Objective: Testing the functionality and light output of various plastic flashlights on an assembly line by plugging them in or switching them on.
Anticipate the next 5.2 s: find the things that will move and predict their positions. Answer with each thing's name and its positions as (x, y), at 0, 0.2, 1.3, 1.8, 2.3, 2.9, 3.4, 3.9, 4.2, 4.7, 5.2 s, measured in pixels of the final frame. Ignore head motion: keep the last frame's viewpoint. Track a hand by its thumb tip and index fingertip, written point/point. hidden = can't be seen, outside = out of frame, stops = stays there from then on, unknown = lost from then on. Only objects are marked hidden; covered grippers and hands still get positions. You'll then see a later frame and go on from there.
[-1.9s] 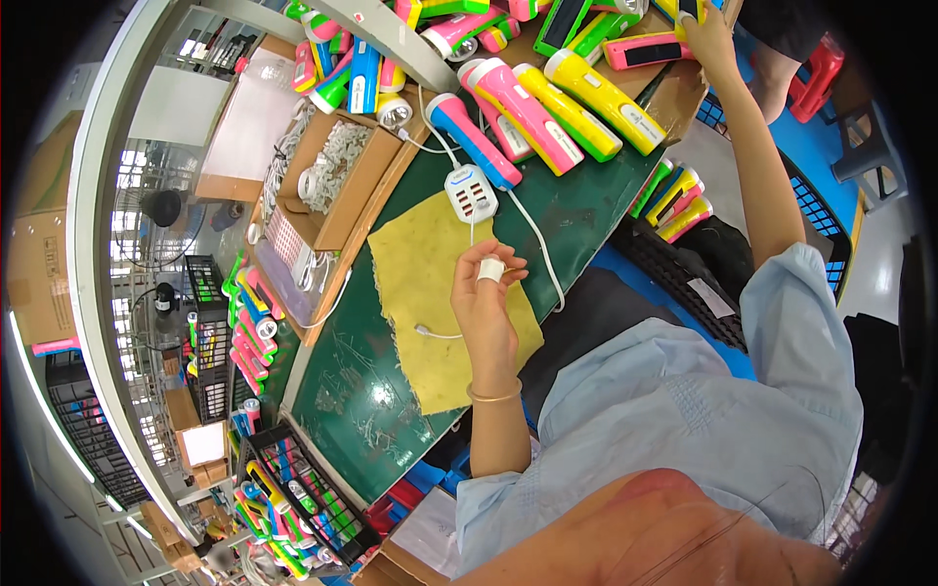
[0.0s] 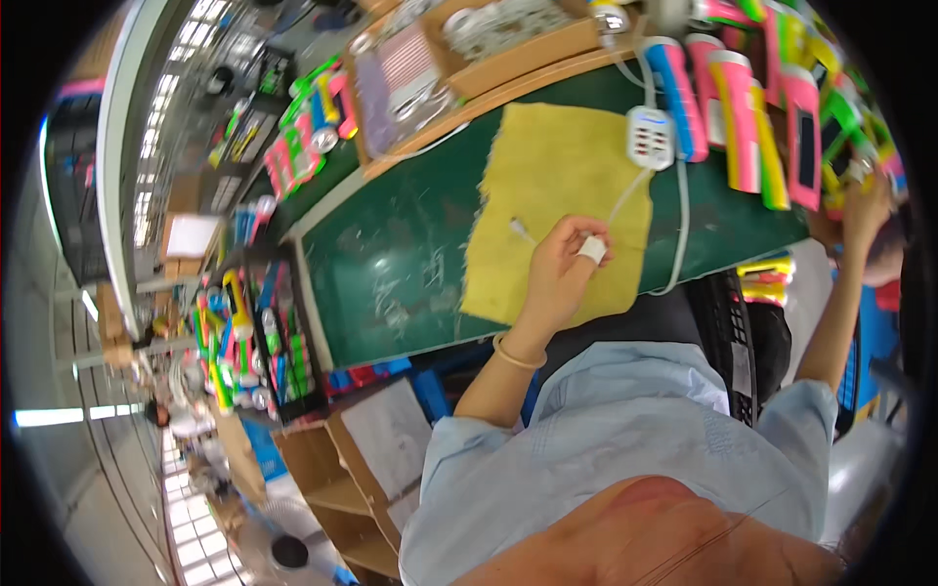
yellow and pink flashlight: (344, 105) (344, 105) (344, 105) (344, 105) (344, 105) (346, 113) (540, 296) (562, 272) (559, 277) (457, 244) (525, 254)
white USB charging cable: (616, 209) (616, 209) (616, 209) (616, 209) (616, 209) (616, 209) (616, 209) (616, 209) (616, 209) (619, 218) (595, 195)
left hand: (590, 250)/(598, 235) (489, 214)/(490, 198) (574, 248)/(583, 237) (568, 247)/(575, 235) (367, 164)/(356, 161) (343, 132)/(364, 123) (529, 288)/(550, 258) (540, 225)/(584, 224) (533, 231)/(573, 227) (474, 215)/(402, 200) (481, 220)/(516, 204)
right hand: (856, 168)/(870, 160) (844, 175)/(847, 161) (793, 193)/(806, 192) (835, 107)/(840, 98) (773, 212)/(768, 196) (585, 244)/(584, 230) (558, 305)/(558, 288) (555, 254)/(550, 228) (549, 271)/(541, 240) (529, 233)/(525, 220) (572, 248)/(564, 238)

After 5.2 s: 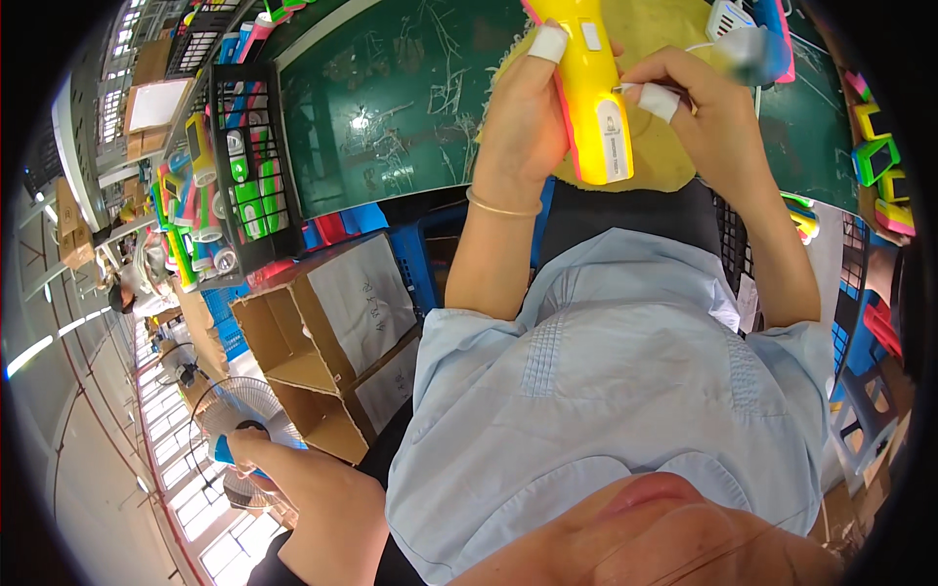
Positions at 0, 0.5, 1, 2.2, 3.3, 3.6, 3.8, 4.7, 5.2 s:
yellow and pink flashlight: (588, 85) (562, 59) (582, 96) (612, 106) (608, 111) (613, 114) (621, 110) (632, 118) (631, 119)
white USB charging cable: (686, 53) (695, 95) (708, 89) (701, 94) (689, 65) (692, 62) (696, 65) (707, 71) (712, 79)
left hand: (544, 28)/(586, 30) (487, 10)/outside (517, 77)/(586, 25) (641, 90)/(620, 71) (649, 124)/(601, 71) (653, 121)/(611, 76) (660, 125)/(608, 64) (671, 130)/(636, 79) (666, 141)/(631, 80)
right hand: (649, 96)/(643, 81) (656, 213)/(639, 169) (625, 175)/(645, 125) (708, 132)/(697, 150) (660, 101)/(652, 91) (650, 93)/(659, 100) (660, 101)/(660, 95) (686, 115)/(675, 108) (682, 127)/(687, 135)

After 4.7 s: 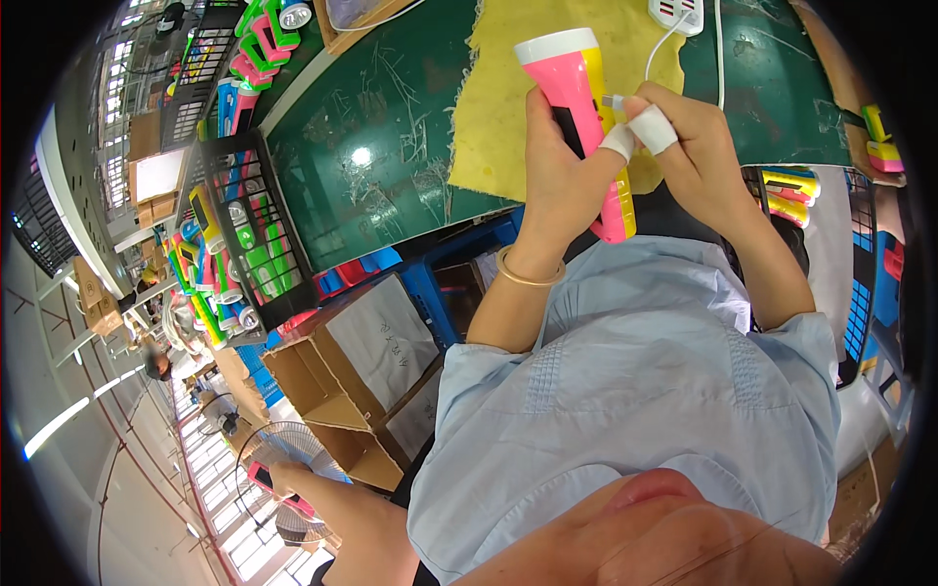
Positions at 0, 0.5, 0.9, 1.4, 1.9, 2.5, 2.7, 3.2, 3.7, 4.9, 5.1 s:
yellow and pink flashlight: (583, 132) (583, 133) (531, 125) (574, 123) (568, 145) (557, 133) (560, 132) hidden hidden hidden hidden
pink and green flashlight: hidden hidden hidden hidden hidden (268, 52) (268, 52) (268, 52) hidden hidden (264, 33)
white USB charging cable: (651, 59) (660, 65) (683, 88) (658, 85) (654, 95) (663, 86) (659, 92) (780, 68) (723, 48) (654, 86) (660, 83)
left hand: (626, 134)/(581, 88) (625, 145)/(576, 91) (579, 101)/(535, 79) (556, 84)/(560, 65) (427, 58)/(518, 31) (437, 100)/(533, 73) (443, 89)/(543, 72) (386, 149)/(351, 147) (438, 158)/(402, 158) (310, 67)/(287, 64) (312, 40)/(269, 43)
right hand: (634, 116)/(625, 110) (635, 128)/(646, 133) (681, 119)/(663, 98) (608, 149)/(591, 118) (580, 157)/(563, 142) (587, 143)/(576, 122) (586, 141)/(574, 135) unknown

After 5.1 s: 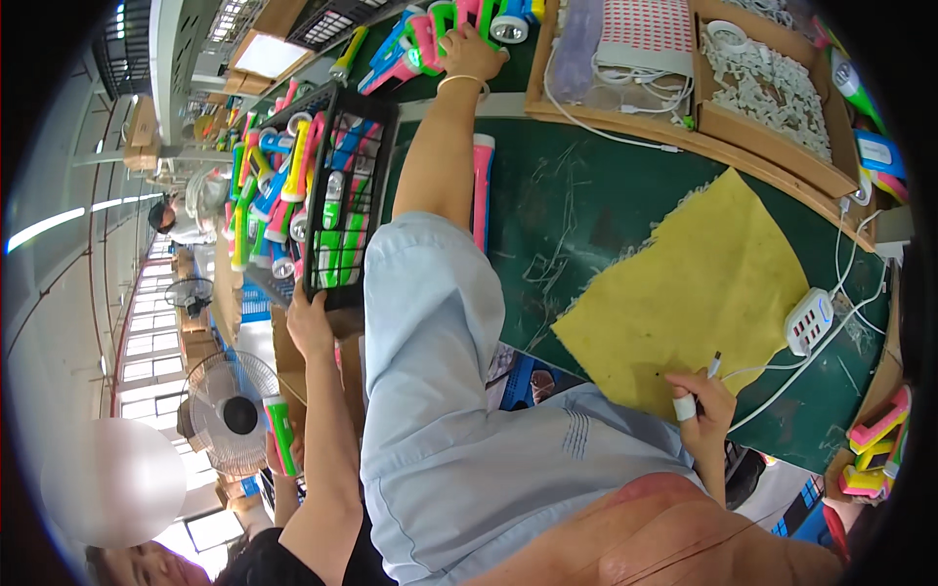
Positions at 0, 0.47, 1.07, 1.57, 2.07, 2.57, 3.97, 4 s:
pink and green flashlight: (469, 18) (480, 32) (657, 440) (694, 422) (683, 432) (662, 335) (650, 476) (648, 476)
white USB charging cable: (744, 369) (740, 371) (727, 398) (753, 379) (748, 389) (727, 406) stops
left hand: (502, 55)/(463, 26) (477, 46)/(503, 60) (681, 394)/(698, 356) (722, 345)/(744, 336) (706, 344)/(729, 339) (705, 291)/(670, 228) (624, 354)/(686, 349) (622, 366)/(687, 358)
right hand: (678, 390)/(677, 380) (681, 374)/(675, 361) (659, 408)/(680, 376) (706, 383)/(707, 370) (704, 391)/(704, 376) (764, 425)/(756, 393) (627, 453)/(663, 421) (621, 450)/(667, 408)

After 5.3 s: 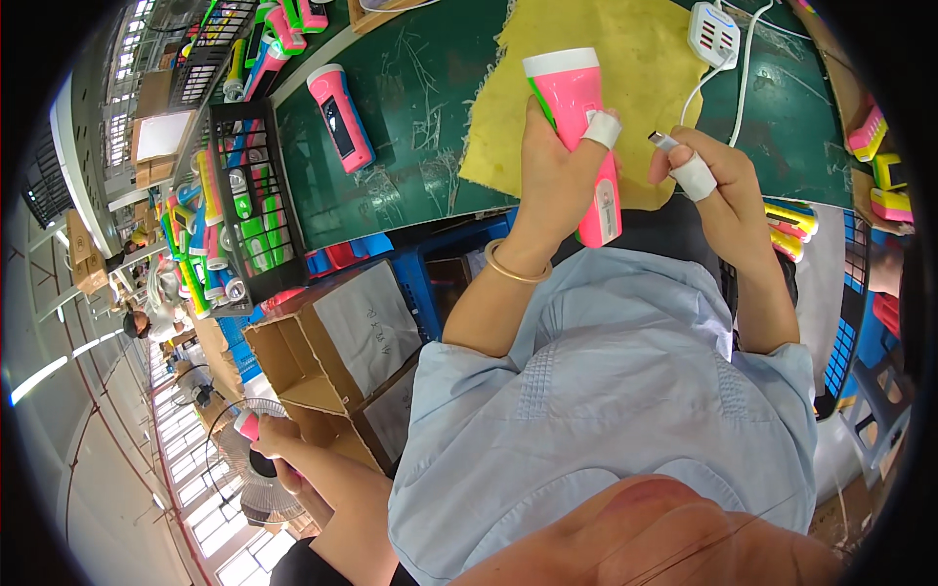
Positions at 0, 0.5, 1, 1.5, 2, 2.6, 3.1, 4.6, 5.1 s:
pink and green flashlight: (582, 146) (604, 157) (605, 151) (640, 213) (639, 234) (570, 135) (579, 144) (837, 100) (827, 77)
white USB charging cable: (684, 108) (683, 105) (681, 101) (695, 66) (676, 78) (699, 129) (692, 117) (796, 119) (707, 129)
left hand: (609, 116)/(587, 105) (641, 166)/(600, 102) (646, 159)/(598, 108) (673, 236)/(665, 186) (672, 243)/(681, 211) (520, 103)/(542, 64) (460, 97)/(586, 87) (318, 12)/(284, 21) (315, 41)/(329, 26)
right hand: (675, 153)/(665, 172) (671, 150)/(654, 159) (640, 141)/(657, 153) (660, 99)/(647, 113) (640, 131)/(639, 142) (605, 189)/(634, 143) (616, 170)/(592, 157) unknown

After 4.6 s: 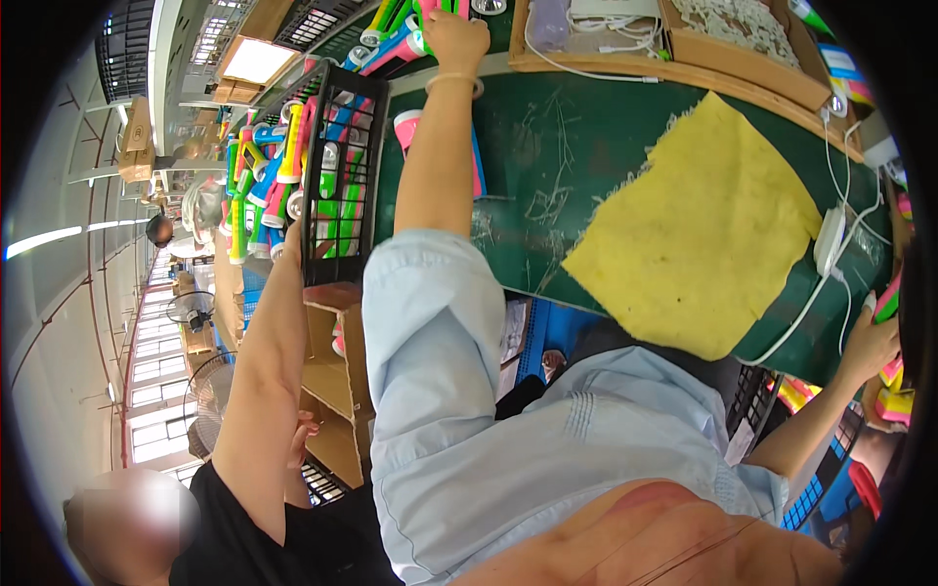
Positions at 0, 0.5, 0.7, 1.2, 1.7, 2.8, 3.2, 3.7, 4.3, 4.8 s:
green and pink flashlight: (453, 10) (490, 39) (736, 261) (671, 315) (738, 321) (685, 334) (674, 335) (677, 335) (687, 338) (713, 376)
white USB charging cable: (847, 303) (777, 307) (789, 275) (780, 292) (781, 275) (786, 281) (786, 288) (787, 283) (790, 284) (787, 273)
left hand: (474, 19)/(436, 12) (472, 57)/(493, 50) (680, 262)/(716, 282) (699, 248)/(700, 237) (720, 214)/(744, 260) (719, 253)/(726, 266) (713, 264)/(716, 268) (717, 270)/(720, 275) (714, 267)/(717, 275) (729, 303)/(726, 295)
right hand: (878, 299)/(900, 308) (822, 298)/(826, 264) (728, 260)/(732, 231) (721, 328)/(727, 295) (745, 317)/(745, 295) (750, 314)/(745, 290) (771, 314)/(755, 290) (765, 311)/(754, 287) (755, 318)/(745, 302) (765, 304)/(743, 291)

